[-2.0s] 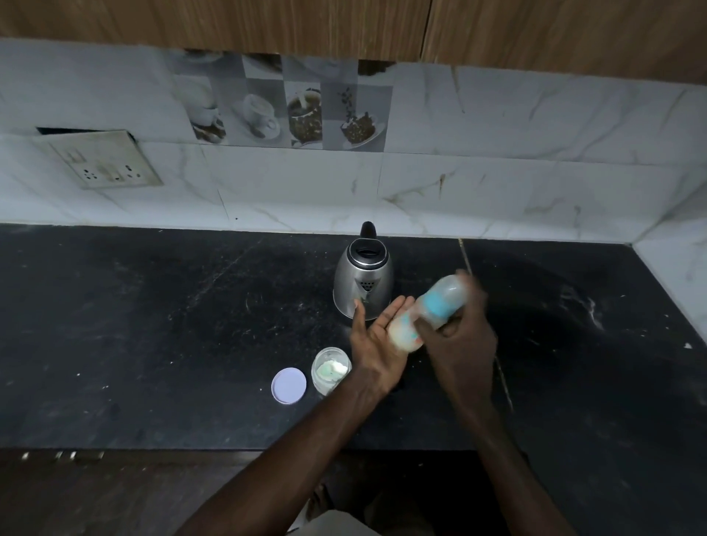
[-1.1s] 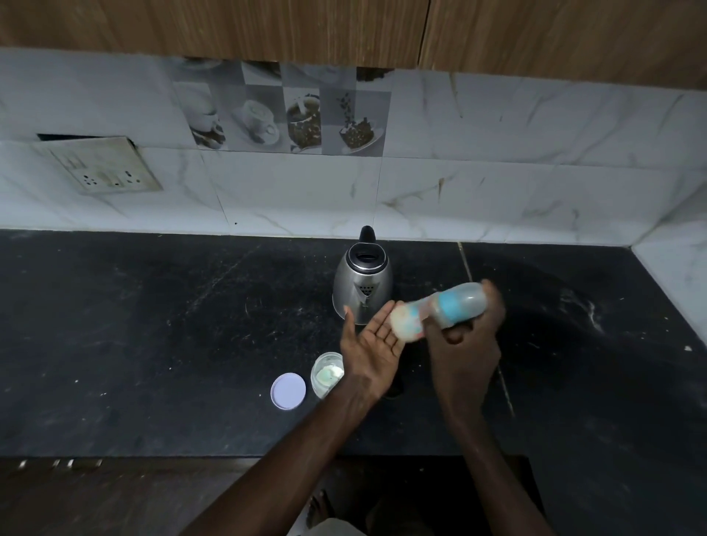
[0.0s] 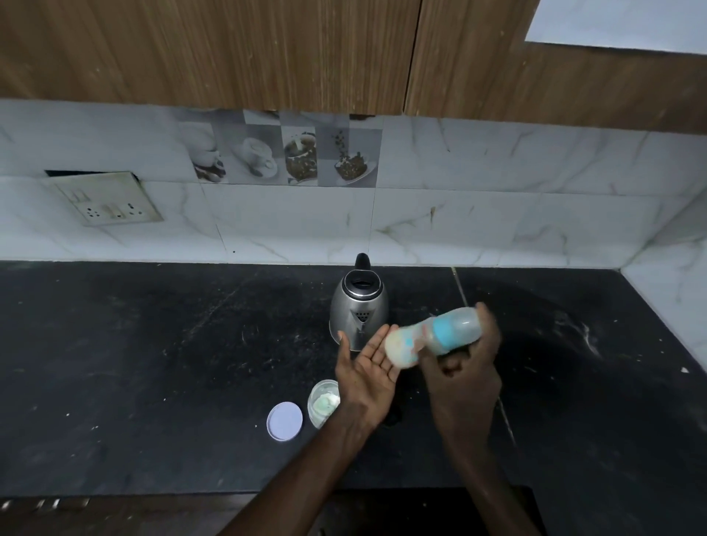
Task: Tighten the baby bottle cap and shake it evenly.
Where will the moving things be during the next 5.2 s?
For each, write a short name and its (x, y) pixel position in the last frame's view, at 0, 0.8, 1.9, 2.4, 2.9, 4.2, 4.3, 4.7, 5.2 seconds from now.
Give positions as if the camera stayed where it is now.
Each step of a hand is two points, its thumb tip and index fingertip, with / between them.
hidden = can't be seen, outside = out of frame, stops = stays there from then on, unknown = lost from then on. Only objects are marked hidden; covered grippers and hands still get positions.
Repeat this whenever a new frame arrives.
baby bottle with blue collar: (434, 337) (414, 360) (407, 339) (396, 347) (456, 316) (453, 335) (413, 359) (457, 331) (445, 327)
right hand: (415, 348)/(476, 307) (400, 369)/(443, 320) (394, 364)/(419, 289) (381, 359)/(425, 306) (430, 326)/(487, 288) (443, 331)/(492, 312) (406, 360)/(442, 323) (441, 329)/(490, 306) (433, 327)/(486, 300)

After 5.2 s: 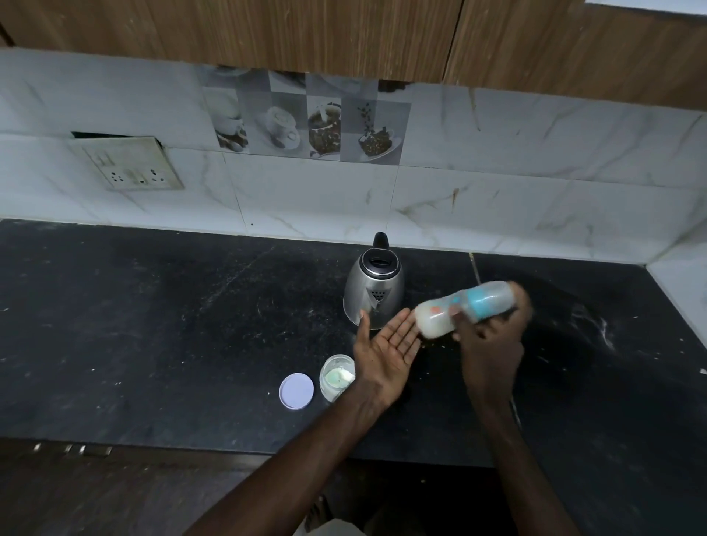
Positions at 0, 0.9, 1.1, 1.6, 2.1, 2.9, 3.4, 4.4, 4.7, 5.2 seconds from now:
baby bottle with blue collar: (465, 309) (408, 337) (410, 336) (460, 307) (426, 328) (445, 315) (481, 316) (438, 329) (452, 325) (409, 345)
right hand: (453, 309)/(509, 284) (393, 348)/(439, 296) (397, 344)/(442, 292) (442, 308)/(499, 281) (416, 330)/(464, 290) (429, 318)/(486, 283) (453, 318)/(519, 295) (428, 330)/(481, 298) (436, 328)/(493, 304) (405, 349)/(437, 309)

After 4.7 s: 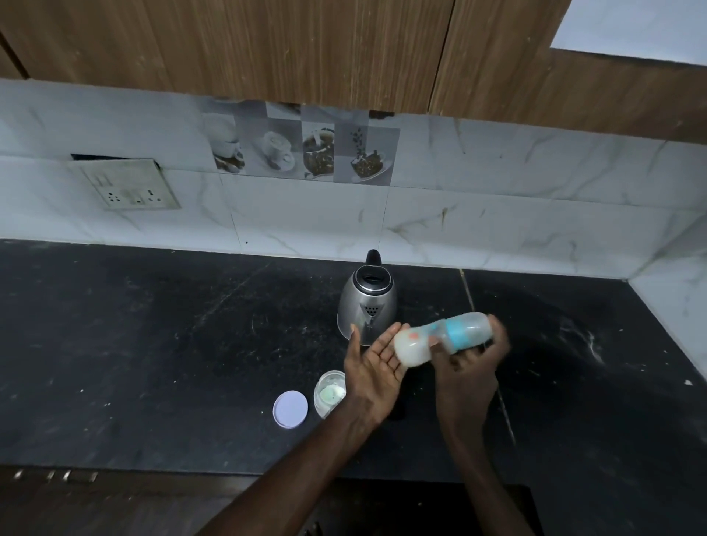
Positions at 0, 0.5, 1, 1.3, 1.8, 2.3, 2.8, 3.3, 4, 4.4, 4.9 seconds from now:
baby bottle with blue collar: (443, 338) (402, 358) (492, 310) (472, 327) (477, 330) (427, 355) (433, 356) (461, 359) (455, 359) (472, 357) (486, 355)
left hand: (366, 324)/(403, 335) (365, 334)/(400, 346) (362, 329)/(398, 339) (365, 326)/(401, 337) (371, 328)/(406, 339) (371, 330)/(407, 342) (374, 335)/(409, 348) (383, 340)/(418, 353) (387, 338)/(422, 353) (381, 342)/(417, 353) (382, 340)/(419, 351)
right hand: (428, 341)/(482, 317) (399, 362)/(429, 323) (470, 309)/(527, 290) (452, 324)/(503, 306) (466, 325)/(517, 317) (421, 348)/(462, 320) (431, 345)/(474, 326) (451, 349)/(499, 336) (451, 350)/(497, 333) (461, 345)/(507, 335) (476, 343)/(524, 336)

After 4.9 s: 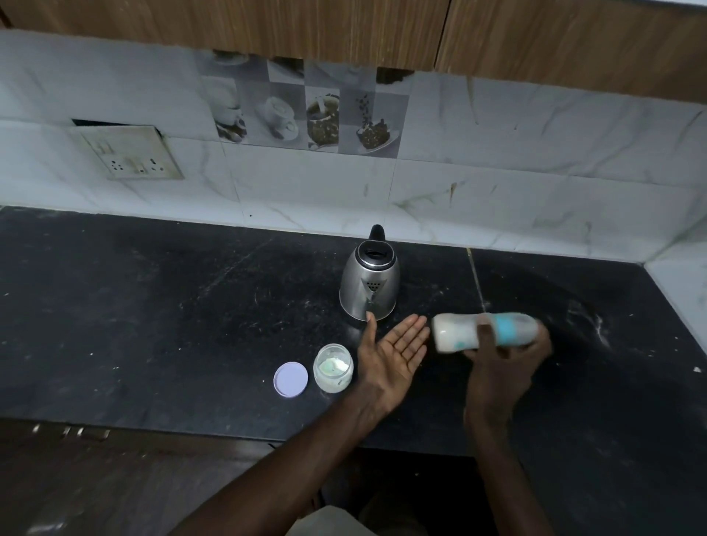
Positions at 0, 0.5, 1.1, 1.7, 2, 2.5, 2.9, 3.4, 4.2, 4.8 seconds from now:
baby bottle with blue collar: (485, 332) (458, 343) (464, 340) (415, 349) (408, 349) (410, 339) (447, 315) (449, 314) (399, 338) (390, 365)
left hand: (380, 314)/(418, 327) (378, 317)/(415, 330) (369, 318)/(407, 329) (401, 331)/(415, 327) (394, 335)/(398, 320) (396, 330)/(407, 318) (372, 309)/(406, 315) (362, 299)/(396, 305) (361, 293)/(396, 299) (345, 304)/(380, 311)
right hand: (475, 320)/(525, 314) (455, 328)/(501, 316) (459, 322)/(502, 310) (425, 342)/(441, 313) (413, 343)/(436, 319) (392, 353)/(438, 296) (425, 317)/(490, 283) (435, 307)/(498, 289) (398, 322)/(412, 319) (394, 346)/(396, 350)

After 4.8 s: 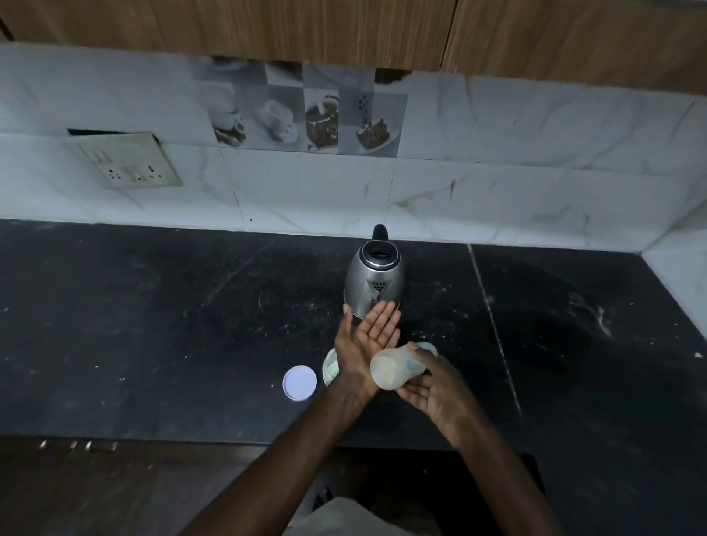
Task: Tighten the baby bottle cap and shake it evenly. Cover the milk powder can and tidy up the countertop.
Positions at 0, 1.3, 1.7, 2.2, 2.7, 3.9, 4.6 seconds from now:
baby bottle with blue collar: (402, 365) (420, 352) (407, 359) (404, 360) (404, 361) (412, 360) (412, 360)
clear milk powder jar: (330, 368) (330, 368) (337, 366) (352, 365) (349, 359) (347, 367) (339, 371)
round lavender lid: (299, 382) (299, 382) (299, 382) (299, 382) (299, 382) (333, 324) (344, 355)
left hand: (354, 305)/(389, 311) (353, 313)/(377, 314) (317, 351)/(325, 337) (354, 363)/(354, 337) (359, 383)/(364, 357) (348, 334)/(322, 317) (361, 377)/(335, 344)
right hand: (405, 346)/(407, 350) (402, 365)/(432, 325) (395, 370)/(416, 335) (392, 371)/(413, 338) (395, 375)/(415, 337) (372, 325)/(381, 307) (348, 370)/(344, 329)

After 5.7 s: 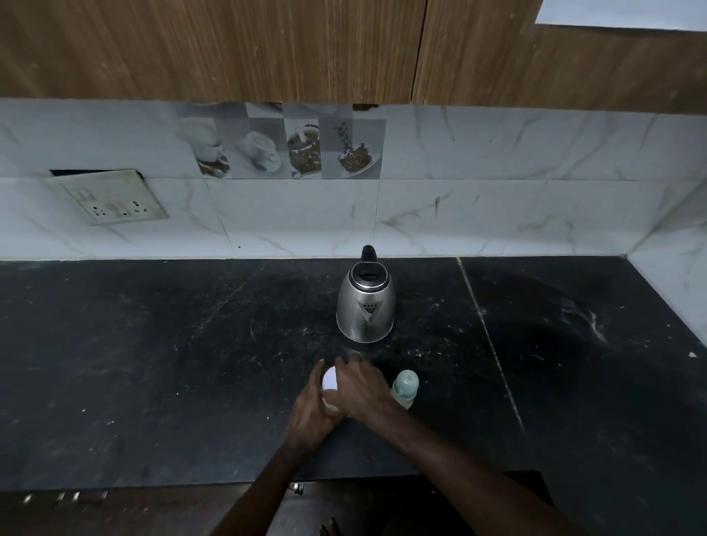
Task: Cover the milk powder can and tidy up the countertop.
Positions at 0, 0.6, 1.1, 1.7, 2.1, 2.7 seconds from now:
right hand: (330, 388)/(341, 367) (343, 395)/(346, 365) (349, 404)/(328, 366) (350, 394)/(324, 374) (327, 392)/(345, 361) (325, 389)/(335, 360)

